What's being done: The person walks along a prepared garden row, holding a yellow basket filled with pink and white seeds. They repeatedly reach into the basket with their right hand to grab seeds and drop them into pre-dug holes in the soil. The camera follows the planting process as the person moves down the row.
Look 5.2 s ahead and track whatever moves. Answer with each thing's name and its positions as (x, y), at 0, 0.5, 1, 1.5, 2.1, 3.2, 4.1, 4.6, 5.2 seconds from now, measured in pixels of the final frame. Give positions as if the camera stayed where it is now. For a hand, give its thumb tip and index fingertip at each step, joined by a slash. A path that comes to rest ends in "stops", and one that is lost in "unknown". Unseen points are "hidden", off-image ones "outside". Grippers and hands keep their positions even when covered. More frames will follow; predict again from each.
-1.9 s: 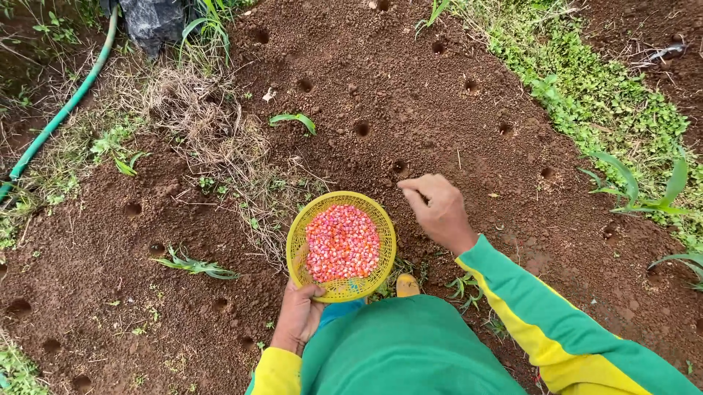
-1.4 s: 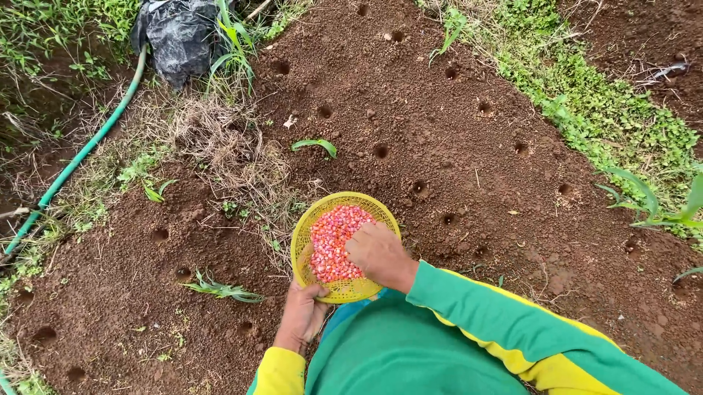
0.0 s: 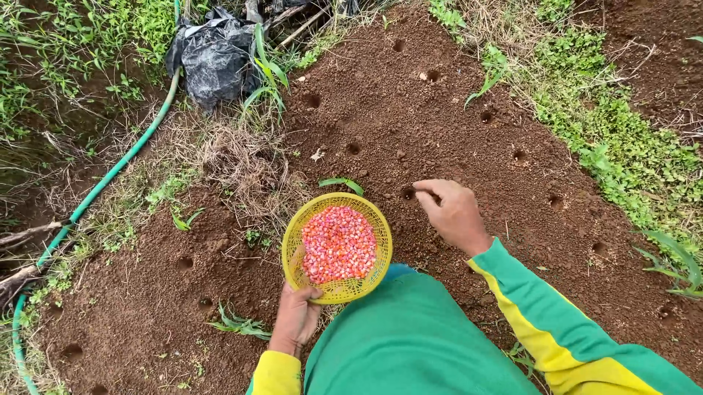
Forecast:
yellow plastic basket of pink seeds: (337, 248) (333, 236) (310, 208) (272, 209) (255, 192) (183, 164) (136, 192) (93, 209) (68, 291)
left hand: (321, 293)/(302, 255) (319, 283)/(301, 247) (294, 254)/(281, 225) (259, 251)/(246, 225) (239, 232)/(230, 207) (167, 203)/(161, 183) (132, 232)/(123, 216) (106, 238)/(99, 241) (96, 300)/(93, 313)
right hand: (416, 195)/(412, 187) (347, 231)/(349, 241) (321, 205)/(323, 215) (345, 136)/(349, 135) (267, 182)/(267, 184) (249, 68)/(253, 69) (147, 196)/(150, 192) (74, 207)/(81, 208) outside

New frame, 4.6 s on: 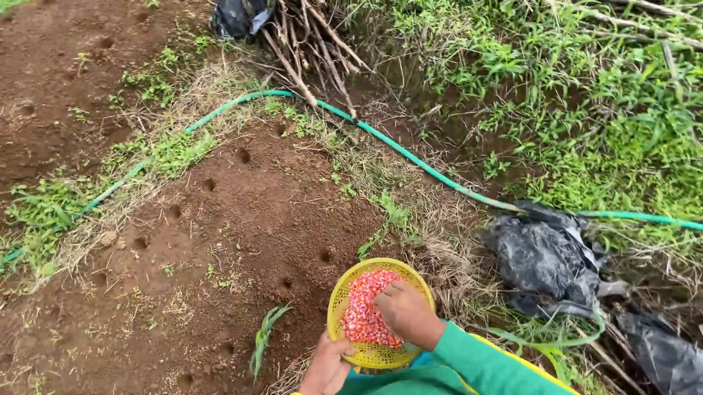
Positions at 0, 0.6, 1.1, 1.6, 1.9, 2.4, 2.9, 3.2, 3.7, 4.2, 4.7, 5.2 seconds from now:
yellow plastic basket of pink seeds: (380, 313) (296, 309) outside outside outside (331, 387) outside outside outside outside outside outside
left hand: (351, 349)/(347, 315) (287, 360)/(274, 333) outside outside outside outside outside outside outside outside outside outside
right hand: (381, 302)/(380, 309) (345, 241)/(340, 233) (325, 273)/(324, 268) (305, 258)/(302, 249) (320, 370)/(313, 372) (328, 383)/(335, 377) (269, 327)/(272, 317) (234, 319)/(236, 310) outside outside outside outside

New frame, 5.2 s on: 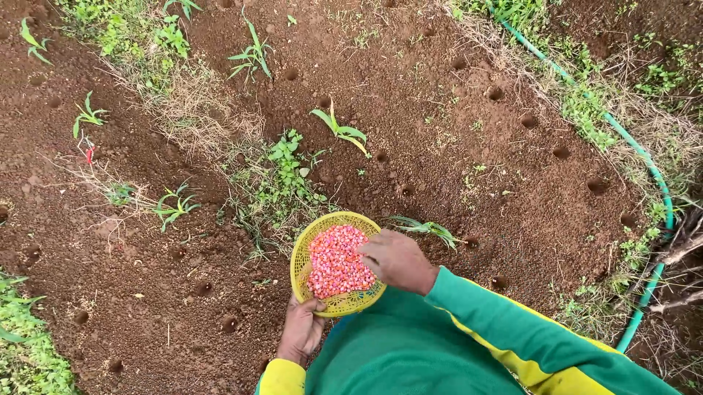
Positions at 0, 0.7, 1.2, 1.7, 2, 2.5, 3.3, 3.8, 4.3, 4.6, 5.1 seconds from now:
yellow plastic basket of pink seeds: (341, 264) (322, 224) (289, 180) (274, 156) (270, 144) (258, 130) (206, 92) (182, 64) (161, 44) (143, 44) (138, 41)
left hand: (323, 305)/(312, 281) (303, 261)/(290, 240) (269, 217)/(260, 198) (251, 188)/(241, 171) (247, 175)/(241, 158) (238, 163)/(229, 148) (183, 119)/(178, 106) (155, 88)/(157, 76) (135, 69)/(136, 54) (117, 68)/(118, 55) (112, 63)/(112, 51)
right hand: (362, 255)/(361, 251) (343, 217)/(332, 224) (386, 132)/(388, 129) (319, 120)/(314, 115) (277, 132)/(283, 140) (259, 117)/(265, 128) (284, 1)/outside (188, 54)/(190, 58) (137, 15)/(147, 20) outside/(199, 4) outside

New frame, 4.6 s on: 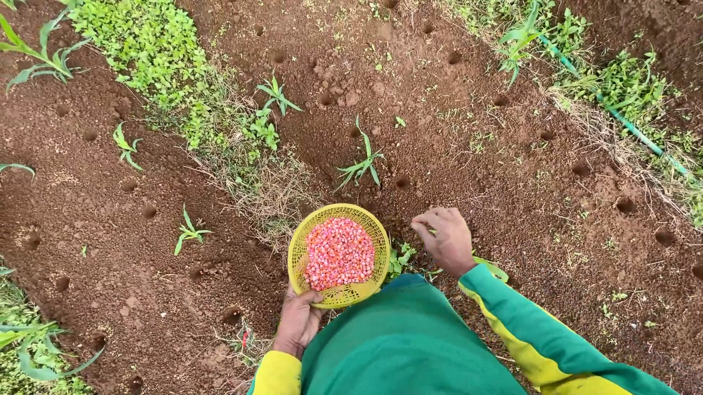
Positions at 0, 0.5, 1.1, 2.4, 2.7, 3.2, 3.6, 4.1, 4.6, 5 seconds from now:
yellow plastic basket of pink seeds: (339, 256) (331, 249) (324, 229) (276, 126) (266, 121) (253, 106) (259, 95) (246, 85) (211, 59) (188, 35)
left hand: (322, 296)/(311, 268) (314, 288)/(300, 258) (308, 267)/(297, 243) (256, 161)/(248, 142) (245, 153)/(238, 141) (232, 134)/(224, 120) (237, 123)/(231, 109) (225, 111)/(218, 98) (190, 85)/(186, 74) (163, 59)/(162, 47)
right hand: (414, 222)/(414, 220) (434, 162)/(433, 159) (331, 222)/(336, 231) (293, 97)/(293, 103) (339, 56)/(341, 60) (321, 36)/(320, 36) (260, 90)/(266, 97) (260, 40)/(260, 45) outside (190, 29)/(188, 28)

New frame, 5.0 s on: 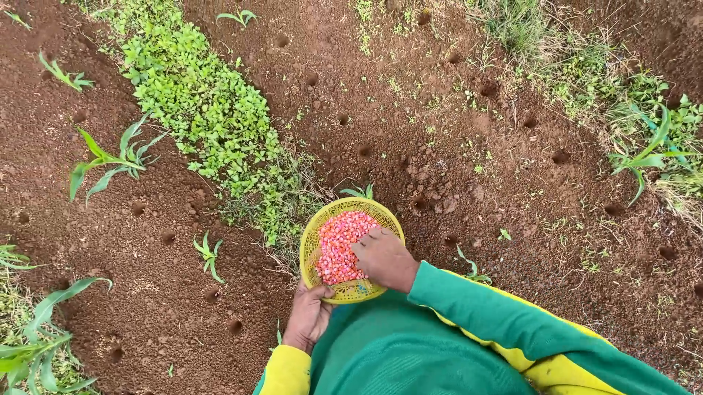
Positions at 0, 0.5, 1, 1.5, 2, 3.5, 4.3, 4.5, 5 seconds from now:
yellow plastic basket of pink seeds: (353, 250) (297, 226) (281, 229) (262, 198) (258, 174) (224, 112) (216, 90) (208, 75) (172, 30)
left hand: (333, 292)/(322, 262) (278, 269)/(266, 241) (263, 272)/(252, 249) (241, 237)/(227, 216) (239, 211)/(230, 192) (201, 143)/(196, 129) (193, 121)/(187, 105) (184, 104)/(180, 89) (142, 52)/(144, 40)
right hand: (363, 255)/(360, 253) (293, 224)/(300, 228) (337, 190)/(338, 189) (366, 114)/(370, 106) (252, 167)/(263, 173) (303, 47)/(312, 40) (214, 80)/(223, 88) (206, 68)/(212, 73) (160, 12)/(170, 25)

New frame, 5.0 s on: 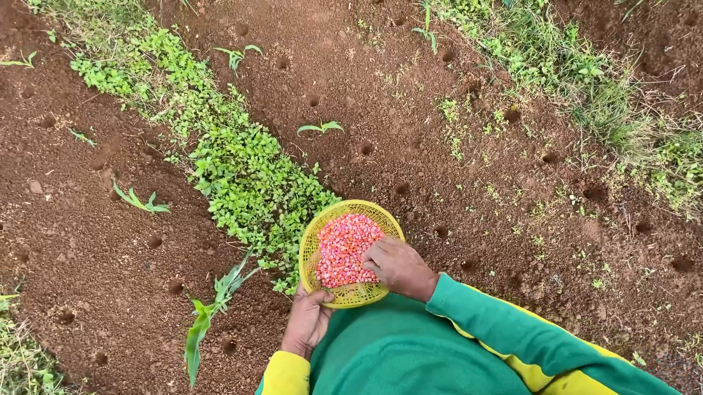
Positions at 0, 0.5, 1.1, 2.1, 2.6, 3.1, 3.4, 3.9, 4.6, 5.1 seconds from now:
yellow plastic basket of pink seeds: (351, 253) (326, 239) (304, 239) (286, 182) (267, 149) (262, 131) (265, 119) (250, 104) (197, 66) (162, 55)
left hand: (331, 294)/(318, 263) (305, 281)/(296, 251) (280, 280)/(269, 251) (262, 217)/(255, 195) (244, 181)/(237, 162) (240, 163)/(234, 147) (244, 150)/(236, 130) (229, 135)/(223, 120) (173, 94)/(172, 80) (136, 80)/(138, 69)
right hand: (364, 262)/(368, 267) (388, 213)/(384, 204) (357, 199)/(354, 193) (280, 186)/(292, 188) (342, 103)/(346, 110) (327, 62)/(330, 60) (267, 110)/(272, 111) (249, 97)/(252, 104) (230, 13)/(232, 15) outside

